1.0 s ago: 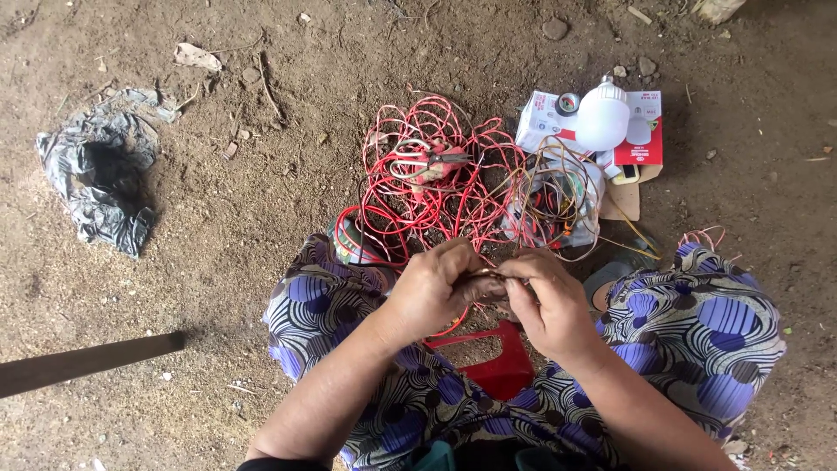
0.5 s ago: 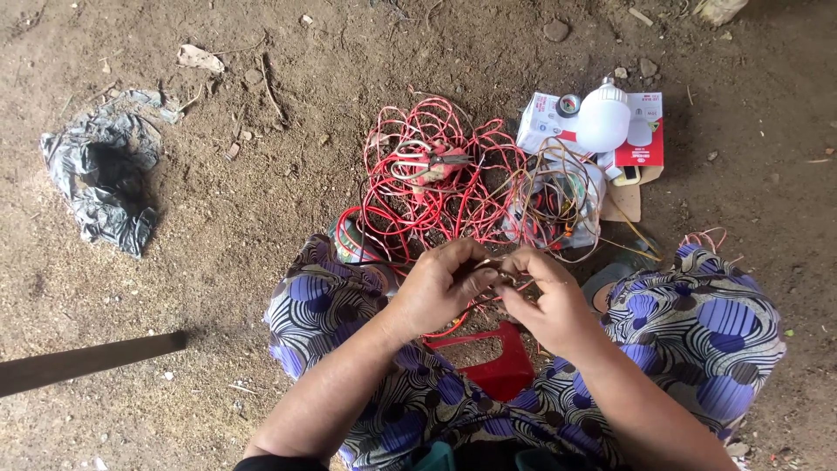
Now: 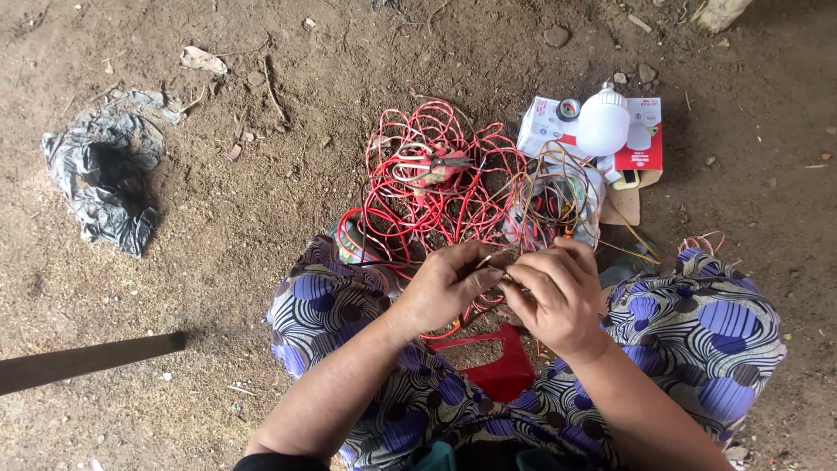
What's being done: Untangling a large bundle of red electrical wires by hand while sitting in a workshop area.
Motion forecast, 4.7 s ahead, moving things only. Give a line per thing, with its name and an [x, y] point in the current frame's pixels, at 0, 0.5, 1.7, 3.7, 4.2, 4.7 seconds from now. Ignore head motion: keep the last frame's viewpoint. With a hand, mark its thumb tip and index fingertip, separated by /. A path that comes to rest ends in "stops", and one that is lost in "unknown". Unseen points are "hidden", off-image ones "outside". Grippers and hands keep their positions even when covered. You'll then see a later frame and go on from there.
black electrical tape roll: [568, 109] [568, 109] [568, 109] [535, 71] [518, 181] [496, 252]
thin dark electrical wire: [497, 266] [487, 293] [458, 233] [372, 183] [460, 187] [466, 232]
left hand: [501, 275]/[502, 274] [484, 300]/[477, 296] [439, 253]/[437, 261] [412, 222]/[427, 208] [458, 206]/[452, 192] [484, 260]/[480, 245]
right hand: [499, 281]/[509, 273] [498, 307]/[498, 309] [515, 298]/[506, 283] [530, 103]/[526, 98] [509, 217]/[515, 203] [486, 269]/[496, 270]

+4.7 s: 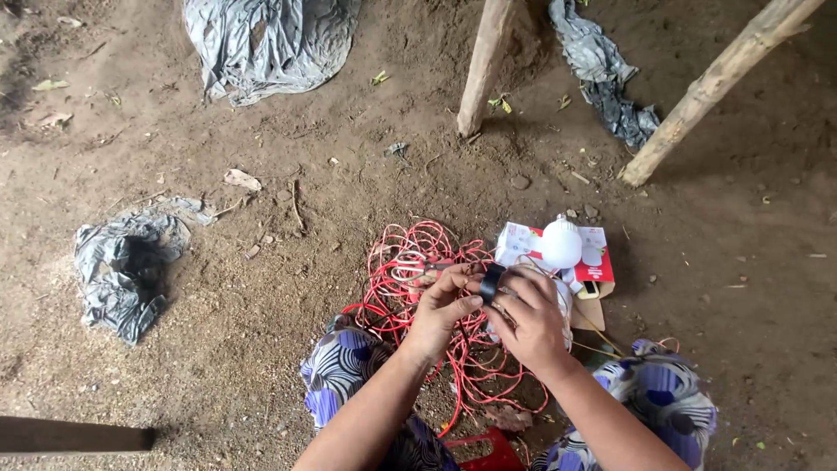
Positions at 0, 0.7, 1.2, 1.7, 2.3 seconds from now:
black electrical tape roll: [492, 283] [523, 229] [508, 220] [495, 225] [495, 215]
thin dark electrical wire: [468, 281] [477, 274] [481, 268] [474, 269] [469, 272]
left hand: [482, 301]/[478, 292] [484, 283]/[485, 278] [490, 288]/[486, 277] [484, 285]/[480, 270] [493, 294]/[478, 276]
right hand: [484, 304]/[491, 304] [502, 295]/[506, 287] [499, 292]/[503, 286] [495, 295]/[497, 294] [500, 285]/[501, 274]

